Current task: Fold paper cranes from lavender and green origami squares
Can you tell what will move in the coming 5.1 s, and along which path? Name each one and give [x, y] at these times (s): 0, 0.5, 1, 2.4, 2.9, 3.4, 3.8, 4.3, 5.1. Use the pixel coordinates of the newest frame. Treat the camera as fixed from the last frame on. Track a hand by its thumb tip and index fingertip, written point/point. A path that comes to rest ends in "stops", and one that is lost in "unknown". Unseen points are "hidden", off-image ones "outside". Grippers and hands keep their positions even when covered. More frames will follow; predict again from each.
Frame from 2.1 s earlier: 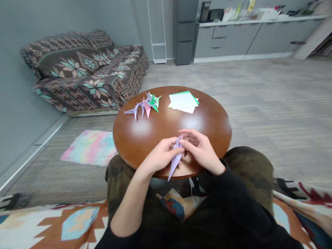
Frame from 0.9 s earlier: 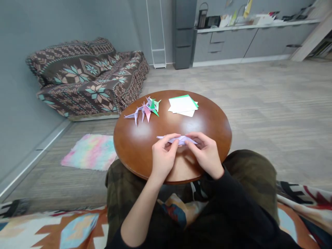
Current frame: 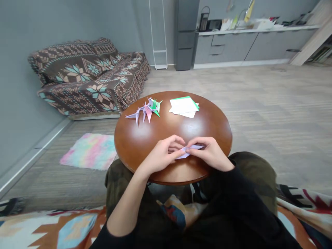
left hand: [185, 152]/[185, 147] [186, 148]/[185, 147] [187, 150]/[186, 151] [190, 146]/[188, 147] [190, 149]/[190, 153] [190, 146]/[189, 151] [192, 146]/[189, 151] [189, 146]/[188, 147] [188, 144]/[186, 147]
right hand: [186, 150]/[187, 150] [187, 147]/[187, 146] [188, 145]/[190, 139] [188, 145]/[190, 147] [188, 144]/[189, 146] [189, 140]/[190, 144] [189, 139]/[188, 143] [186, 143]/[186, 146] [187, 140]/[189, 144]

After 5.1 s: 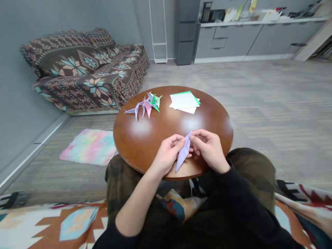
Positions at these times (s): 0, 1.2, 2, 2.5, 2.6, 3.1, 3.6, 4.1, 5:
partly folded lavender paper crane: [184, 150] [187, 158] [188, 155] [187, 157] [186, 158] [188, 147] [187, 141] [185, 139] [186, 142]
right hand: [189, 135]/[190, 139] [188, 139]/[189, 141] [188, 140]/[189, 142] [189, 139]/[190, 142] [192, 137]/[192, 141] [186, 141]/[191, 140] [183, 144]/[187, 141] [185, 144]/[192, 141] [186, 142]/[185, 146]

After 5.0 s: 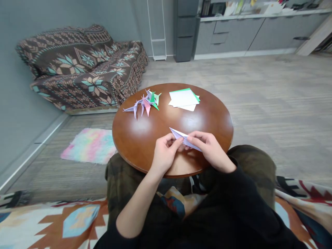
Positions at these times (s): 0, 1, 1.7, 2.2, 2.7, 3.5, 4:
partly folded lavender paper crane: [185, 140] [183, 147] [181, 142] [175, 136] [161, 131] [179, 131] [177, 129]
left hand: [185, 138]/[183, 144] [182, 139]/[181, 145] [181, 138]/[180, 137] [186, 136]/[183, 142] [171, 129]/[165, 134] [184, 138]/[184, 136] [180, 135]/[180, 135]
right hand: [185, 140]/[184, 143] [189, 139]/[184, 144] [188, 140]/[189, 141] [182, 139]/[186, 143] [185, 142]/[186, 143] [192, 138]/[190, 139] [188, 140]/[187, 140]

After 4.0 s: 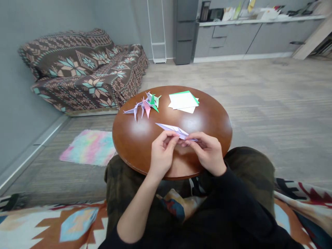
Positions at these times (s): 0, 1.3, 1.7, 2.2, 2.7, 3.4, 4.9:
partly folded lavender paper crane: [177, 131] [176, 136] [172, 135] [174, 135] [174, 136] [174, 136] [170, 133]
left hand: [180, 137]/[179, 137] [184, 141]/[190, 139] [182, 140]/[182, 133] [185, 139]/[184, 134] [186, 141]/[186, 136] [187, 141]/[186, 137] [186, 143]/[189, 141]
right hand: [187, 142]/[186, 142] [187, 142]/[198, 140] [187, 142]/[188, 135] [189, 140]/[193, 133] [190, 141]/[193, 138] [193, 141]/[197, 139] [192, 138]/[191, 142]

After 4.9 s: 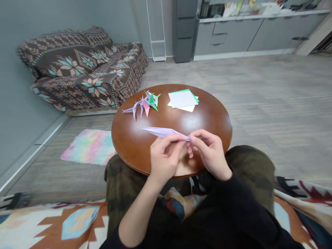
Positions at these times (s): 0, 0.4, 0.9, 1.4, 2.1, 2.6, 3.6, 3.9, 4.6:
partly folded lavender paper crane: [168, 132] [178, 126] [176, 127] [165, 135] [168, 140] [169, 137] [184, 134] [191, 150] [189, 148]
left hand: [184, 142]/[187, 141] [184, 144]/[185, 138] [184, 143]/[184, 135] [180, 139]/[181, 137] [185, 140]/[185, 136] [183, 139]/[183, 133] [177, 138]/[176, 134] [189, 139]/[189, 139] [184, 137]/[183, 138]
right hand: [190, 138]/[189, 141] [183, 151]/[186, 153] [186, 154]/[187, 152] [183, 140]/[186, 141] [189, 138]/[191, 141] [190, 137]/[192, 139] [194, 133]/[193, 130] [187, 141]/[187, 141] [184, 141]/[186, 145]

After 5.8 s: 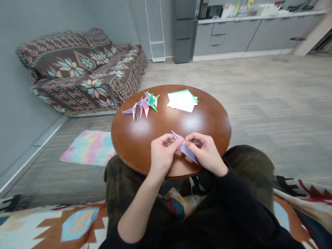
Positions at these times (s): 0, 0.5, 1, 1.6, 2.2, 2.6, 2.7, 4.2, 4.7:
partly folded lavender paper crane: [186, 149] [187, 148] [182, 157] [184, 123] [178, 132] [179, 135] [179, 136] [169, 113] [163, 118]
left hand: [184, 139]/[183, 139] [184, 138]/[178, 135] [188, 143]/[187, 144] [168, 135]/[159, 123] [183, 138]/[182, 135] [185, 142]/[186, 139] [185, 143]/[185, 140] [167, 122]/[164, 122] [161, 119]/[160, 120]
right hand: [184, 145]/[185, 147] [189, 145]/[190, 148] [189, 137]/[190, 141] [199, 129]/[202, 129] [187, 140]/[188, 138] [184, 144]/[189, 140] [184, 145]/[193, 139] [166, 118]/[169, 116] [166, 117]/[167, 122]

